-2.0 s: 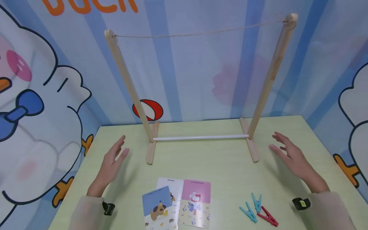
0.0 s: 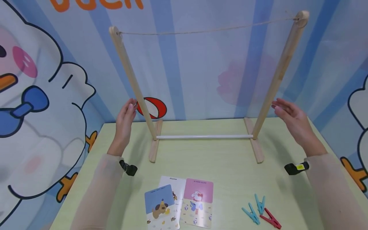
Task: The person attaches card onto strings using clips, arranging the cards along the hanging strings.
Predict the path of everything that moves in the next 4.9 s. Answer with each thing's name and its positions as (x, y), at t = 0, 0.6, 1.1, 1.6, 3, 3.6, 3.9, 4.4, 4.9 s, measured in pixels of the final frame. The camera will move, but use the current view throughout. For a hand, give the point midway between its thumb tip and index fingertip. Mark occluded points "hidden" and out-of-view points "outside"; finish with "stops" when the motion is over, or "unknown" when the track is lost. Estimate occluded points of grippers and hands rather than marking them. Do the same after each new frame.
left hand: (136, 103) (139, 97) (144, 96) (145, 96) (145, 96) (144, 97) (143, 98) (143, 99) (142, 101)
right hand: (268, 106) (265, 97) (262, 98) (262, 99) (262, 99) (262, 100) (262, 101) stops

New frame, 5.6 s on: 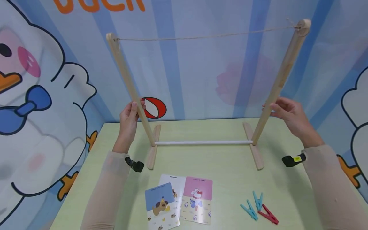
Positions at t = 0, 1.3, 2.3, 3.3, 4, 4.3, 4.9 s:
wooden rack with string and white crossbar: (204, 142) (203, 146) (203, 148) (203, 151) stops
left hand: (142, 102) (141, 105) (140, 107) (139, 111) stops
right hand: (262, 105) (262, 108) (263, 111) (265, 114) stops

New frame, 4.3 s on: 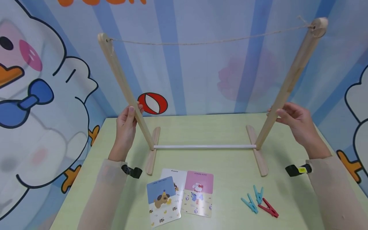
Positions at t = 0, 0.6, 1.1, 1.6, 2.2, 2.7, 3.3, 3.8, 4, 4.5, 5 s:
left hand: (140, 106) (140, 107) (139, 108) (138, 109) (136, 109) (130, 115) (131, 125) (131, 139) (130, 145) (134, 159) (142, 170)
right hand: (267, 111) (268, 111) (268, 112) (268, 112) (272, 114) (279, 125) (275, 143) (268, 154) (265, 158) (257, 168) (256, 177)

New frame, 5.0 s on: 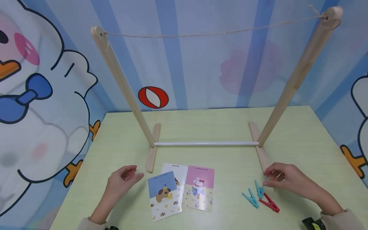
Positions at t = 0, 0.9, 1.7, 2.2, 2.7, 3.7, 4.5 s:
left hand: (143, 165) (153, 175) (157, 175) stops
right hand: (257, 173) (250, 177) (249, 178) (250, 178) stops

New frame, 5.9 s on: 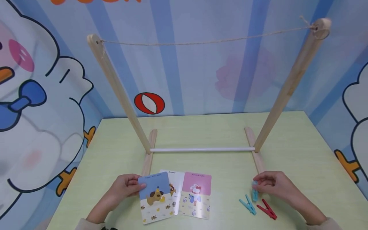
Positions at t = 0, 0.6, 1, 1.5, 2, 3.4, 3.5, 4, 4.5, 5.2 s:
blue dog picture card: (156, 197) (153, 190) (151, 185) (154, 178) (161, 171) (175, 164) (177, 163) (185, 159) (192, 154) (203, 148)
teal clothespin: (255, 192) (256, 189) (257, 187) (256, 184) (257, 177) (271, 158) (271, 157) (274, 150) (273, 141) (275, 134)
left hand: (148, 177) (145, 171) (144, 167) (146, 161) (153, 154) (166, 147) (168, 146) (175, 142) (181, 139) (191, 132)
right hand: (248, 177) (250, 174) (251, 173) (251, 170) (253, 163) (266, 148) (266, 147) (269, 141) (271, 134) (273, 128)

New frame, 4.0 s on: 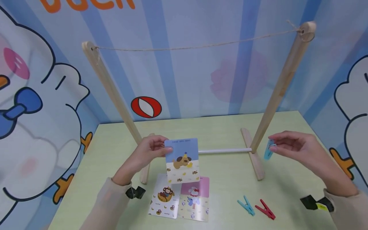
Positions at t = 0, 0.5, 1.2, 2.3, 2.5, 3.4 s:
blue dog picture card: (182, 161) (189, 156) (199, 150) (213, 137) (215, 133) (220, 124)
teal clothespin: (269, 149) (268, 141) (269, 134) (271, 124) (271, 124) (276, 113)
left hand: (172, 145) (178, 141) (187, 135) (199, 121) (200, 118) (204, 110)
right hand: (264, 141) (266, 134) (267, 128) (270, 119) (269, 118) (275, 109)

